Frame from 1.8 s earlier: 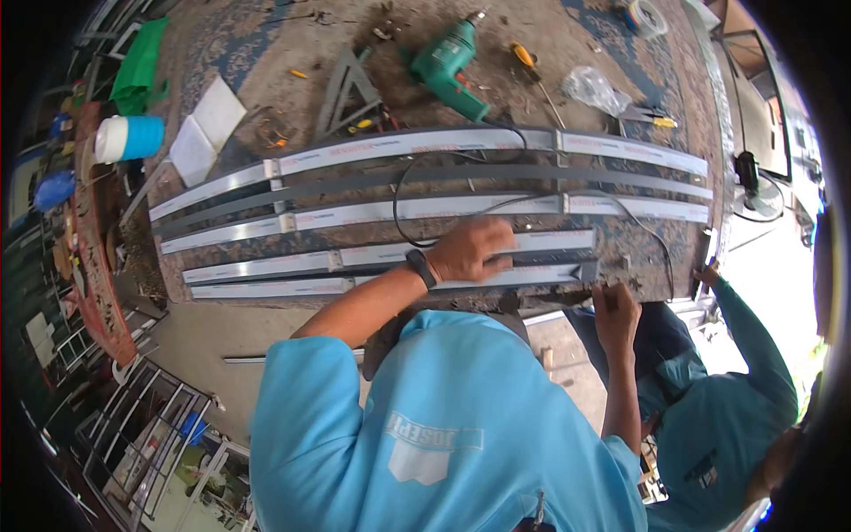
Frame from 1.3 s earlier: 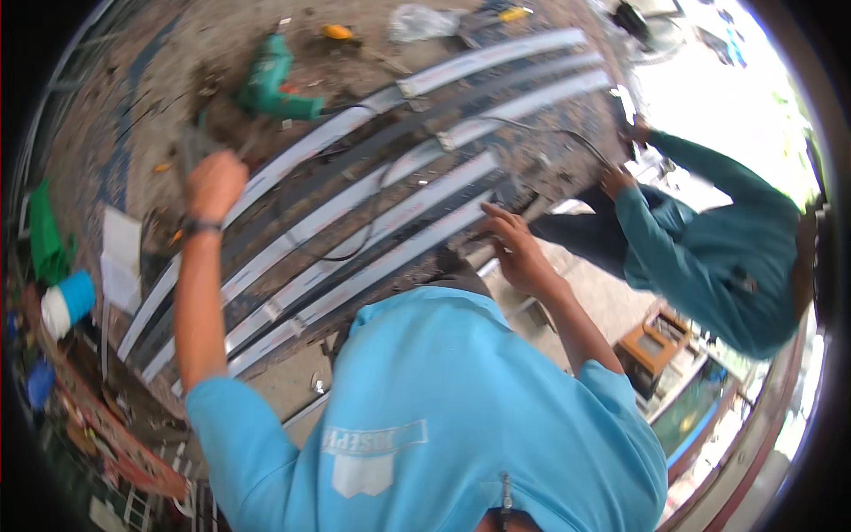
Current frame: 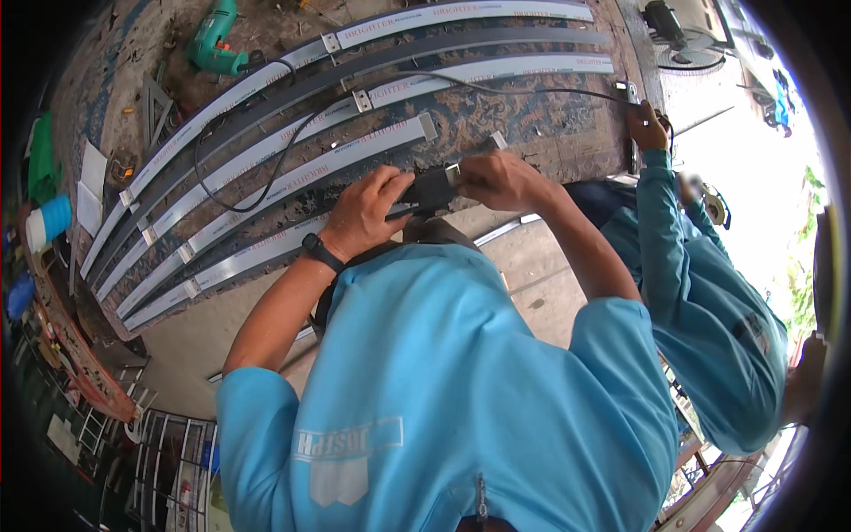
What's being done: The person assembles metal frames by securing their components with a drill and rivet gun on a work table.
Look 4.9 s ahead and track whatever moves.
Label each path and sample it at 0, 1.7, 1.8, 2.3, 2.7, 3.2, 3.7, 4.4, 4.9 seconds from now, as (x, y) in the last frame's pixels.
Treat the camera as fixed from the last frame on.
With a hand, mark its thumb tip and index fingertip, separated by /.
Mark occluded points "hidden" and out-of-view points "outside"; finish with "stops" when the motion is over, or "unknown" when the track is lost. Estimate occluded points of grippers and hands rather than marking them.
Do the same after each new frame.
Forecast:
short aluminium frame bar with dark end piece: (273, 249) (258, 241) (250, 240) (314, 188) (259, 225) (269, 238) (256, 247) (260, 245) (281, 234)
small silver angle bracket: (499, 140) (498, 140) (489, 145) (466, 153) (447, 161) (435, 170) stops
metal file with yellow-black handle: (465, 178) (544, 137) stops
left hand: (407, 215)/(414, 175) (419, 181)/(424, 169) (418, 179)/(429, 163) (402, 181)/(408, 157) (397, 197)/(405, 150) (393, 202)/(390, 168) (401, 203)/(394, 172) (401, 204)/(393, 170) (227, 82)/(189, 97)
right hand: (480, 189)/(484, 183) (505, 142)/(513, 134) (490, 144)/(497, 137) (468, 169)/(478, 164) (444, 171)/(450, 165) (436, 178)/(432, 168) (441, 175)/(438, 167) (442, 178)/(440, 168) (433, 186)/(433, 168)

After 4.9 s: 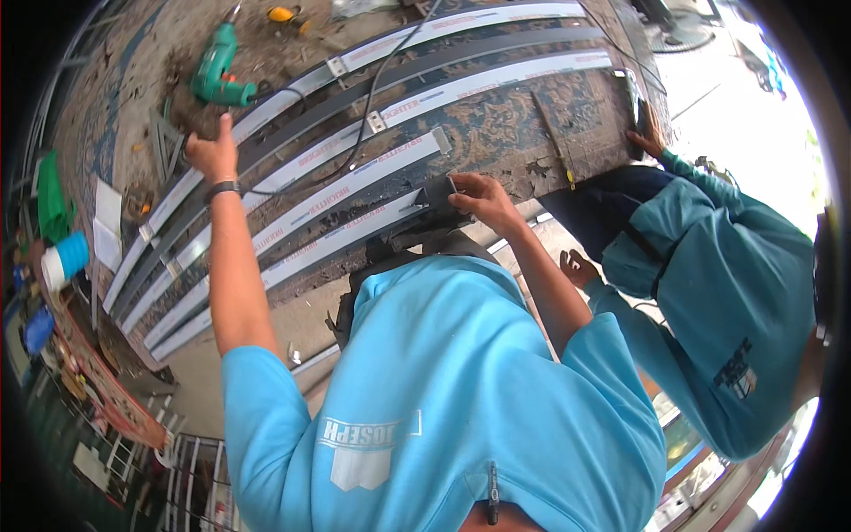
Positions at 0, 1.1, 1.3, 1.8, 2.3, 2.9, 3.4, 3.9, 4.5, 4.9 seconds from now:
green electric drill: (215, 66) (215, 54) (190, 54) (433, 162) (495, 179) (488, 181) (497, 169) (493, 172) (485, 177) (483, 184)
short aluminium frame bar with dark end piece: (306, 257) (305, 256) (333, 243) (332, 245) (333, 253) (331, 256) (328, 254) (326, 252) (315, 261) (314, 265)
left hand: (236, 113)/(199, 131) (197, 66)/(208, 64) (169, 104)/(184, 93) (373, 215)/(364, 133) (432, 223)/(453, 149) (436, 223)/(453, 150) (461, 202)/(473, 142) (462, 202)/(467, 140) (462, 210)/(464, 149) (461, 215)/(466, 152)
right hand: (452, 198)/(450, 180) (470, 196)/(468, 169) (474, 194)/(462, 168) (456, 191)/(464, 185) (450, 191)/(455, 186) (453, 193)/(457, 187) (450, 193)/(452, 186) stops

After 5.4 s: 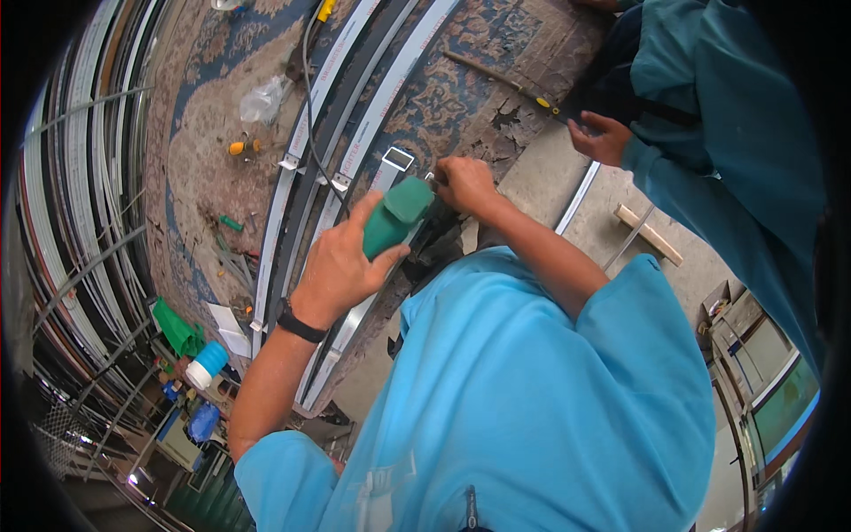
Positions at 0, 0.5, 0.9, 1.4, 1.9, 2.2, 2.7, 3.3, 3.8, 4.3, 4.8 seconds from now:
green electric drill: (396, 215) (385, 216) (222, 212) (234, 187) stops
short aluminium frame bar with dark end piece: (355, 315) (357, 308) (355, 310) (361, 308) (341, 323) (354, 333) (355, 318) (352, 319) (354, 310) (367, 304) (377, 284)
left hand: (400, 257)/(379, 200) (386, 256)/(384, 192) (232, 228)/(241, 209) (228, 202)/(248, 185) (421, 258)/(396, 232) (427, 256)/(409, 226) (442, 195)/(439, 186) (435, 191)/(433, 186) (436, 188)/(430, 186) (431, 194)/(430, 185) (429, 194)/(429, 187)
right hand: (447, 190)/(444, 182) (446, 187)/(446, 179) (445, 179)/(449, 170) (463, 191)/(450, 182) (462, 197)/(447, 189) (438, 196)/(449, 207) (425, 180)/(435, 195) (419, 183)/(431, 194) (417, 181)/(427, 197) (414, 180)/(426, 194) (411, 176)/(424, 195)

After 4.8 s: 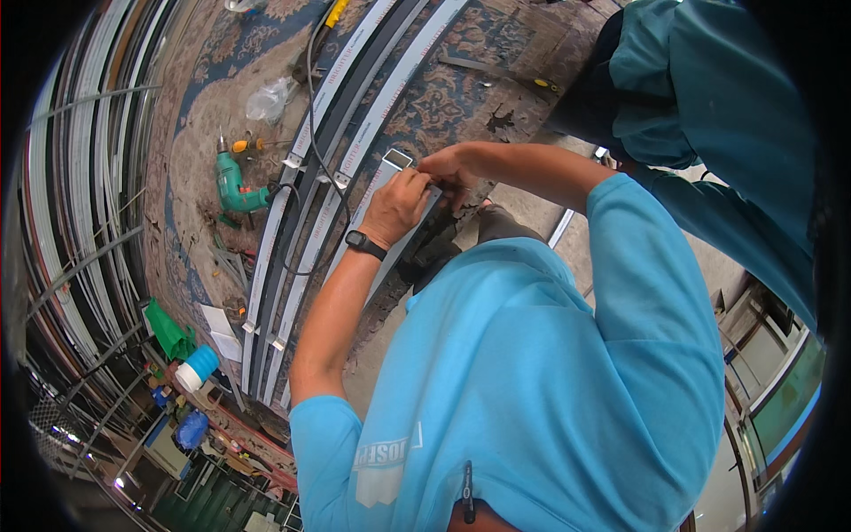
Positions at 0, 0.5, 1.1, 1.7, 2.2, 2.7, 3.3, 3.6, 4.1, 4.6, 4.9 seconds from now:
short aluminium frame bar with dark end piece: (372, 282) (372, 287) (371, 286) (338, 323) stops
left hand: (426, 193)/(426, 186) (429, 204)/(428, 197) (434, 208)/(427, 197) (422, 228)/(398, 201) (426, 233)/(405, 203) (426, 232)/(404, 202) (425, 229)/(404, 201) stops
right hand: (408, 178)/(420, 197) (410, 183)/(423, 199) (407, 184)/(422, 200) (435, 181)/(438, 200) (440, 180)/(442, 199) (440, 180)/(445, 199) (439, 180)/(445, 197) (438, 175)/(445, 194) (440, 177)/(448, 189) stops

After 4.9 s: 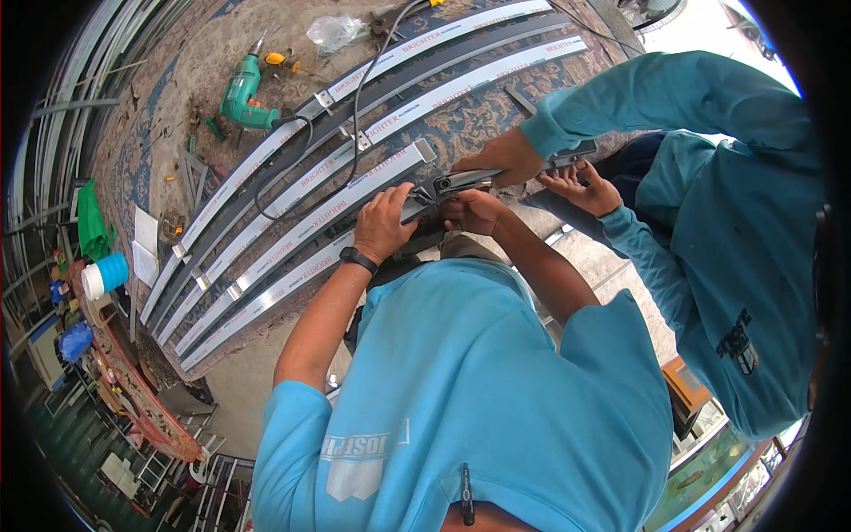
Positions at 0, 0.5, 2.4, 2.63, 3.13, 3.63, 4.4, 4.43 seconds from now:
short aluminium frame bar with dark end piece: (289, 282) (290, 283) (290, 284) (289, 283) (292, 282) (299, 281) (304, 271) (303, 270)
right hand: (451, 192)/(455, 200) (447, 189)/(450, 200) (450, 181)/(451, 201) (451, 181)/(450, 201) (449, 187)/(451, 201) (452, 202)/(443, 167) (447, 202)/(434, 181) (447, 202)/(434, 181)

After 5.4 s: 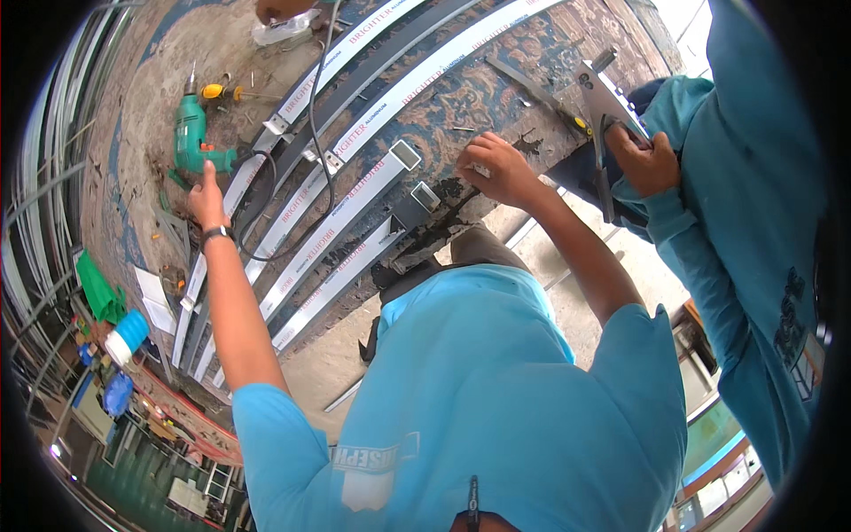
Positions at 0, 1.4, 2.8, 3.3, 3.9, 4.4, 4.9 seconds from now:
green electric drill: (191, 136) (398, 254) (421, 239) (431, 246) (431, 242) (171, 171) (191, 150)
short aluminium frame bar with dark end piece: (326, 289) (313, 303) (318, 296) (324, 299) (324, 303) (313, 306) (304, 309)
left hand: (210, 160)/(205, 169) (384, 297)/(365, 228) (411, 281)/(395, 213) (409, 291)/(403, 219) (409, 289)/(410, 207) (155, 202)/(182, 184) (185, 164)/(200, 161)
right hand: (465, 176)/(465, 166) (440, 206)/(417, 187) (438, 207)/(418, 189) (438, 208)/(419, 190) (440, 207)/(419, 190) (449, 208)/(422, 180) (452, 204)/(428, 177)

